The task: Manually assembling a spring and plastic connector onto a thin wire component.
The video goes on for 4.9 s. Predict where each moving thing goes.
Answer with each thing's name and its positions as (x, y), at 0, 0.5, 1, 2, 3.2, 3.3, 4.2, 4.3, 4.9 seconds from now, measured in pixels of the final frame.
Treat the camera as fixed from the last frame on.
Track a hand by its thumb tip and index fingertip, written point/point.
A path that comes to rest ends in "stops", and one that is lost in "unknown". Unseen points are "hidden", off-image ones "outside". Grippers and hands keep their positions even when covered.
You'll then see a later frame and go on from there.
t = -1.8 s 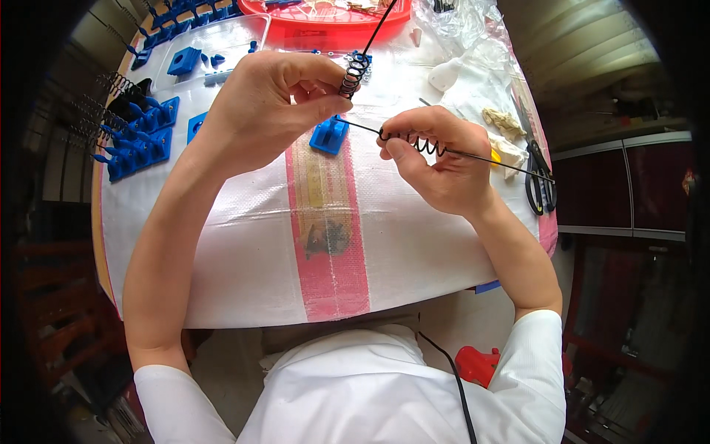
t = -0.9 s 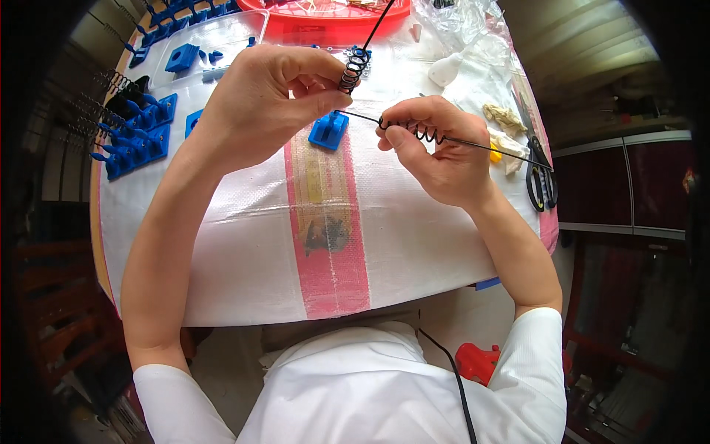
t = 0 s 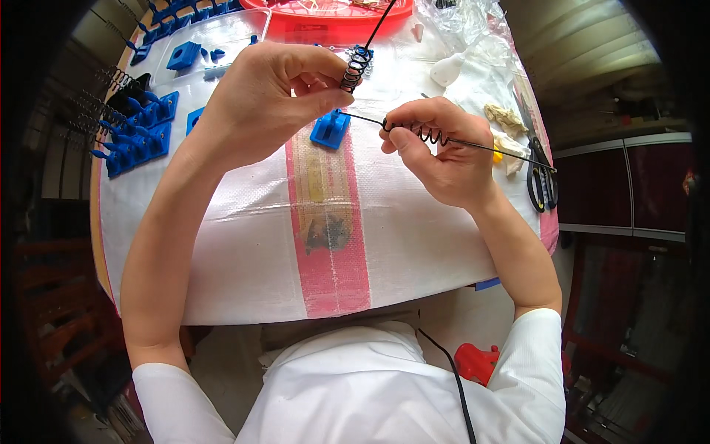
plain black coiled wire: (430, 134) (433, 134) (432, 138) (429, 146) (420, 144) (423, 146) (424, 139) (426, 139) (447, 137)

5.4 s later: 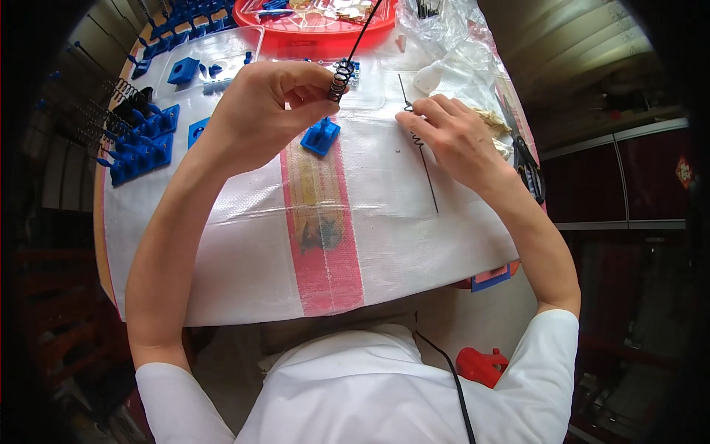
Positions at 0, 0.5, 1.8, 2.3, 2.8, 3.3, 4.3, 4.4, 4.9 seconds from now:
black coiled antenna wire with blue tip: (342, 79) (337, 78) (338, 71) (371, 71) (398, 99) (398, 108) (396, 102) (402, 110) (396, 99)
plain black coiled wire: (418, 140) (392, 88) stops
blue plastic base with swivel connector: (321, 138) (321, 138) (321, 138) (337, 129) (345, 143) (342, 161) (349, 163) (344, 158) (349, 172)
left hand: (330, 109)/(344, 90) (329, 107)/(342, 90) (330, 95)/(337, 82) (325, 126)/(335, 86) (353, 156)/(358, 131) (350, 157)/(364, 148) (352, 163)/(365, 151) (352, 164)/(366, 150) (351, 161)/(367, 156)
right hand: (429, 128)/(407, 116) (346, 114)/(350, 85) (339, 105)/(337, 97) (357, 103)/(355, 93) (376, 131)/(374, 117) (374, 140)/(371, 128) stops

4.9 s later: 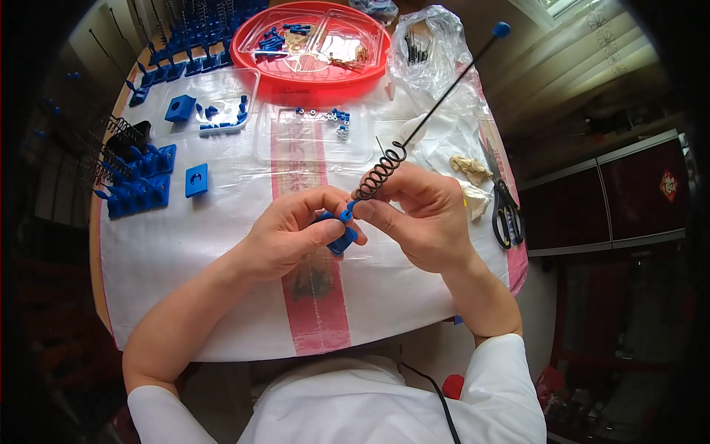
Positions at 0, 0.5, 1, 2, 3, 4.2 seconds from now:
black coiled antenna wire with blue tip: (383, 169) (378, 188) (377, 180) (378, 182) (404, 164) (405, 164)
blue plastic base with swivel connector: (338, 235) (338, 231) (339, 232) (337, 224) (309, 218) (308, 222)
left hand: (340, 223)/(354, 215) (343, 228)/(355, 212) (342, 227)/(354, 212) (339, 222)/(354, 214) (334, 217)/(338, 206) (334, 220)/(339, 208)

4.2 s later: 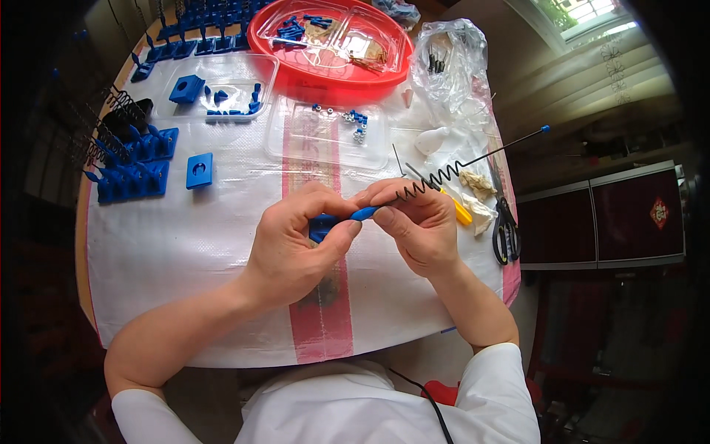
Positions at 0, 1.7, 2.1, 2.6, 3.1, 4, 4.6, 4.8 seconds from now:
black coiled antenna wire with blue tip: (433, 180) (426, 170) (425, 170) (412, 159) (417, 165) stops
blue plastic base with swivel connector: (323, 228) (337, 255) (341, 256) (344, 254) (343, 260) stops
left hand: (352, 228)/(358, 216) (354, 227)/(364, 227) (357, 229)/(368, 226) (355, 225)/(365, 230) stops
right hand: (378, 217)/(375, 204) (392, 207)/(377, 192) (391, 204)/(382, 193) (388, 205)/(376, 189) (380, 216)/(367, 198) (379, 216)/(369, 204) stops

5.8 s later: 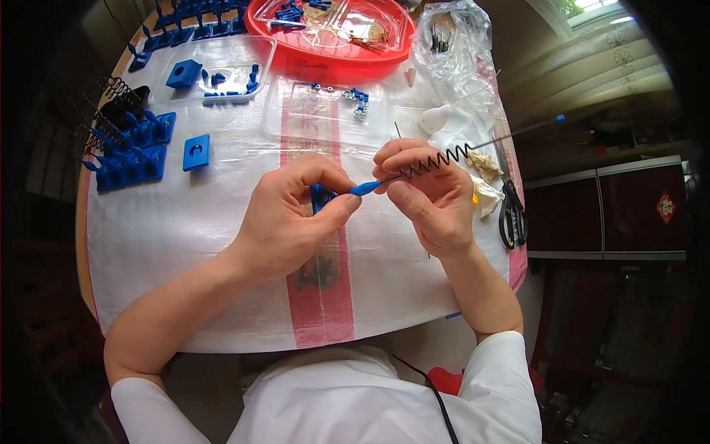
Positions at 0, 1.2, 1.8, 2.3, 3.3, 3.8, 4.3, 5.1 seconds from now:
black coiled antenna wire with blue tip: (438, 160) (438, 183) (439, 184) (436, 180) (387, 131) (386, 133) (418, 144) (408, 152)
blue plastic base with swivel connector: (322, 198) (317, 200) (318, 205) (318, 210) (351, 240) (352, 240) (329, 217) (316, 211)
left hand: (353, 203)/(355, 196) (346, 195)/(348, 179) (345, 195)/(351, 183) (344, 201)/(354, 189) (357, 206)/(370, 213) (361, 214)/(367, 209) (354, 207)/(357, 200) (352, 206)/(353, 205)
right hand: (388, 193)/(389, 163) (379, 195)/(383, 172) (376, 199)/(378, 180) (373, 201)/(375, 185) (380, 180)/(362, 176) (371, 182)/(361, 178) (372, 189)/(366, 181) (365, 192)/(358, 185)

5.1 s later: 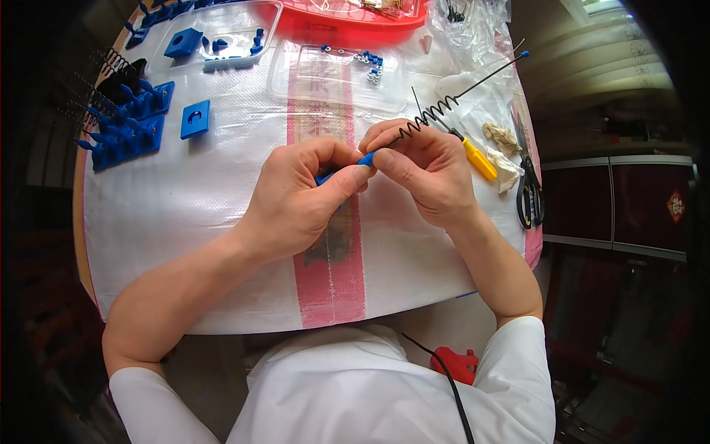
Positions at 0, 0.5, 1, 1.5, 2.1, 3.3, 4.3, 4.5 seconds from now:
black coiled antenna wire with blue tip: (428, 115) (444, 121) (438, 119) (446, 124) (451, 110) (439, 116) (450, 122) (451, 126)
blue plastic base with swivel connector: (325, 178) (327, 171) (337, 168) (335, 168) (334, 162) (325, 168) (327, 163) (331, 167)
left hand: (366, 172)/(366, 172) (365, 168)/(362, 163) (364, 167)/(357, 136) (372, 173)/(361, 140) (363, 158)/(370, 159) (365, 164)/(368, 163) (363, 164)/(364, 160) (357, 160)/(359, 149)
right hand: (380, 157)/(372, 150) (385, 156)/(376, 142) (395, 149)/(385, 132) (394, 151)/(389, 131) (396, 149)/(392, 136) (384, 153)/(378, 142) (387, 153)/(384, 137) (389, 154)/(384, 134)

